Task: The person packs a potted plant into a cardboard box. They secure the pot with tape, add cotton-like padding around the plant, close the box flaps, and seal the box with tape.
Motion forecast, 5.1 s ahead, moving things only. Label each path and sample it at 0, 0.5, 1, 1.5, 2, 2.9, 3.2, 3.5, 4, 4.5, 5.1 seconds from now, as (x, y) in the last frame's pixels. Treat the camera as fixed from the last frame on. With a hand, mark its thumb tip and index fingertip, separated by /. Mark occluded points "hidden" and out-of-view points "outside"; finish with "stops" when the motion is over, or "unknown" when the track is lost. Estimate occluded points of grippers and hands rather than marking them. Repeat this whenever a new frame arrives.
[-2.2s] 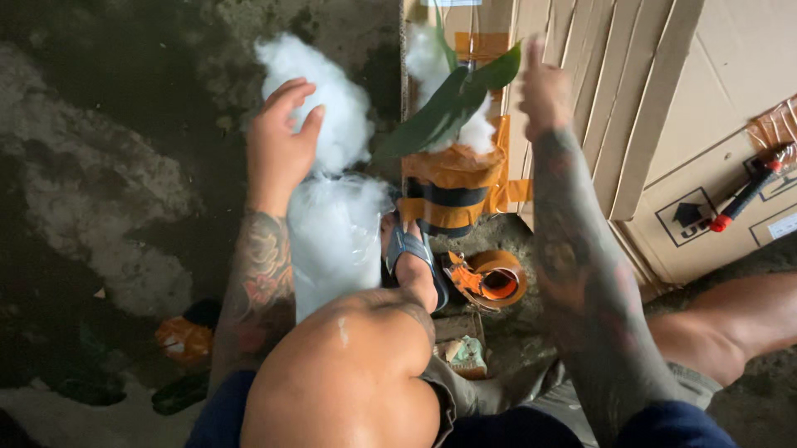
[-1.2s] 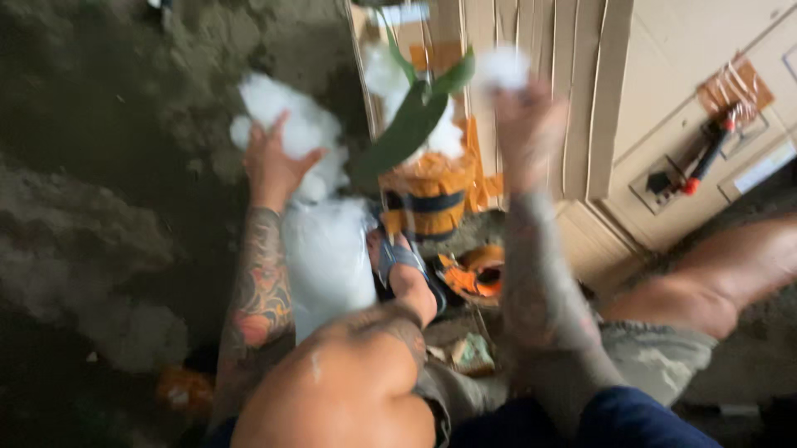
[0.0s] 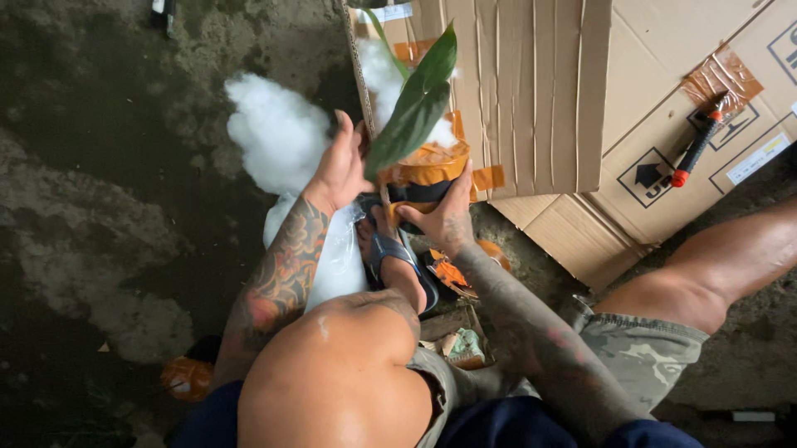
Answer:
creased cardboard wrap: (486, 93) (459, 99) (427, 107) (412, 116) (405, 110) (402, 115) (390, 115) (401, 110) stops
potted plant in taped pot: (423, 162) (440, 174) (429, 181) (422, 194) (420, 183) (421, 186) (417, 188) (425, 195) (436, 198) (420, 153) (417, 194)
long cotton piece: hidden hidden hidden hidden hidden hidden hidden hidden hidden (311, 152) (500, 130)
left hand: (339, 113)/(380, 118) (411, 179)/(369, 148) (427, 208)/(444, 184) (438, 207)/(459, 185) (441, 209)/(451, 189) (436, 216)/(450, 195) (435, 184)/(429, 158) (463, 172)/(429, 121) (472, 160)/(441, 111) (465, 165)/(440, 108) (466, 204)/(464, 137)
right hand: (402, 209)/(476, 160) (438, 216)/(453, 163) (434, 232)/(446, 168) (451, 160)/(447, 166) (423, 78)/(423, 90) (376, 105)/(383, 85) (381, 104)/(387, 99) (391, 79)/(389, 94) (390, 85)/(397, 83) (325, 190)/(336, 188) (487, 181)/(492, 182)

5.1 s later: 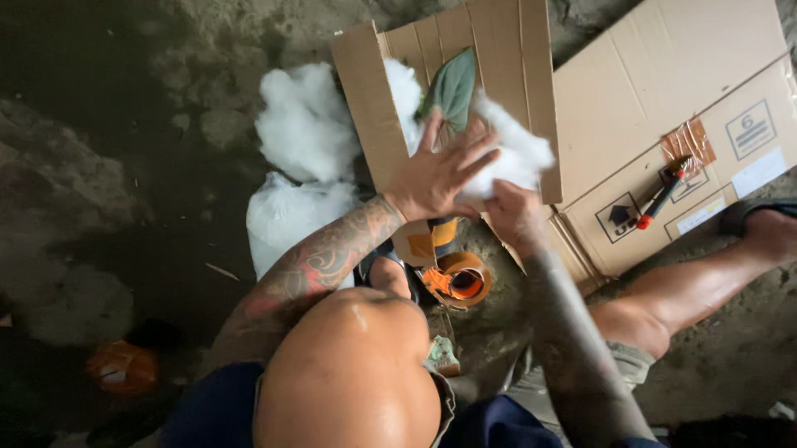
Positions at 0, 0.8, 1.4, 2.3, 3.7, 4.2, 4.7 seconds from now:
creased cardboard wrap: (455, 112) (455, 121) (460, 119) (469, 111) (484, 118) (479, 119) (473, 114)
potted plant in taped pot: (436, 199) (432, 194) (434, 160) (441, 203) (454, 199) (454, 200) (440, 206)
long cotton piece: (511, 152) (577, 184) (437, 258) (447, 90) (434, 64) (447, 85) (448, 104)
torn cotton wad: hidden (486, 205) (523, 207) (597, 210) stops
left hand: (474, 217)/(492, 153) (440, 200)/(458, 195) (443, 235)/(486, 218) (436, 158)/(431, 133) (454, 181)/(465, 138) (461, 177)/(454, 138) (464, 167)/(441, 130)
right hand: (490, 198)/(493, 199) (581, 204)/(584, 196) (487, 238)/(484, 229) (449, 110)/(459, 91) (428, 75)/(438, 66) (461, 83)/(464, 76) (457, 83)/(456, 84)

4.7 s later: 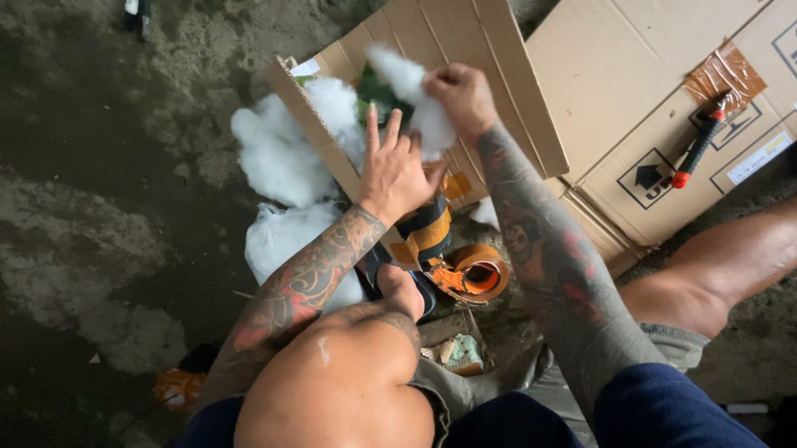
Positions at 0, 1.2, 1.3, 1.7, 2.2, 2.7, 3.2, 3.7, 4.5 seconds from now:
creased cardboard wrap: (430, 106) (421, 107) (421, 107) (421, 107) (421, 107) (421, 107) (421, 107) (410, 123) (400, 127)
potted plant in taped pot: (423, 205) (405, 202) (405, 202) (405, 202) (405, 202) (405, 202) (405, 202) (406, 189) (416, 181)
long cotton piece: (413, 97) (391, 107) (388, 101) (377, 105) (394, 124) (403, 130) (402, 133) (394, 138) (392, 143)
left hand: (445, 159)/(414, 125) (347, 74)/(348, 75) (352, 79)/(351, 78) (355, 52)/(340, 47) (388, 144)/(392, 96) (386, 154)/(392, 118) (404, 158)/(395, 138) (366, 129)/(381, 110) (370, 121)/(364, 116)
right hand: (416, 74)/(418, 75) (398, 125)/(393, 78) (401, 114)/(388, 76) (402, 122)/(358, 91) (374, 128)/(392, 82) (390, 140)/(411, 99) (405, 148)/(415, 136) (392, 251)/(436, 192) (379, 226)/(452, 164)

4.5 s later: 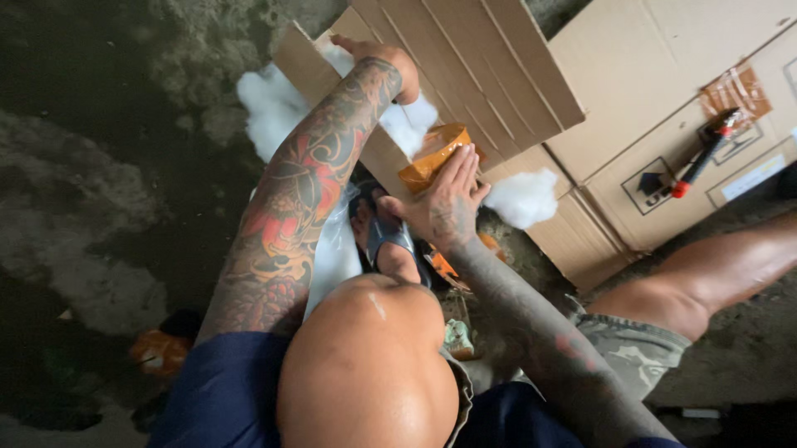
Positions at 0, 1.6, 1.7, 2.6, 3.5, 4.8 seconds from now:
creased cardboard wrap: (430, 100) (390, 86) (397, 85) (387, 77) (367, 104) (373, 98)
potted plant in taped pot: (433, 159) (437, 113) (440, 111) (446, 105) hidden hidden
left hand: (390, 94)/(383, 90) (448, 23)/outside (461, 31)/outside (458, 121)/(453, 94) (438, 124)/(445, 102) (400, 144)/(338, 115)
right hand: (387, 202)/(468, 148) (418, 160)/(460, 104) (425, 160)/(454, 114) (488, 71)/(502, 61) (466, 138)/(456, 107) (408, 176)/(436, 112)

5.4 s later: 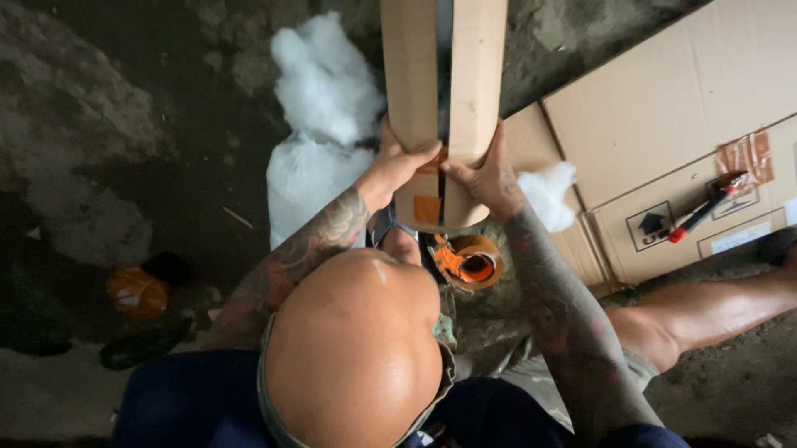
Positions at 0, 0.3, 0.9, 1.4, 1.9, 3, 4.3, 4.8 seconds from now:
creased cardboard wrap: (442, 100) (445, 114) (444, 102) (444, 91) (444, 108) (432, 107) (418, 97) (419, 97)
left hand: (438, 146)/(401, 115) (446, 145)/(386, 111) (470, 150)/(381, 113) (466, 146)/(382, 110) (463, 142)/(382, 109) (408, 180)/(481, 169) (409, 183)/(472, 154) (420, 182)/(471, 147)
right hand: (443, 166)/(488, 116) (445, 168)/(490, 121) (442, 166)/(498, 111) (448, 169)/(505, 118) (481, 213)/(528, 188) (437, 192)/(487, 152) (498, 184)/(482, 184) (496, 179)/(483, 181)

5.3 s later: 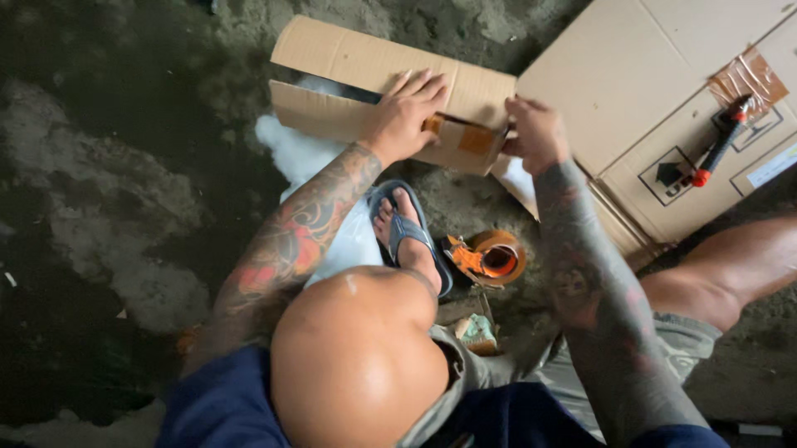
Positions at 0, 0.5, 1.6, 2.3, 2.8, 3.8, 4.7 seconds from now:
potted plant in taped pot: (432, 124) hidden hidden hidden hidden (436, 101) (440, 118)
left hand: (436, 139)/(448, 90) (443, 107)/(454, 66) (423, 98)/(427, 79) (414, 95)/(423, 101) (423, 91)/(427, 86) (425, 109)/(441, 78) (452, 145)/(444, 60)
right hand: (509, 102)/(505, 103) (452, 130)/(484, 63) (461, 123)/(470, 73) (458, 124)/(473, 80) (522, 122)/(543, 70) (583, 88)/(513, 89) (503, 103)/(499, 89)

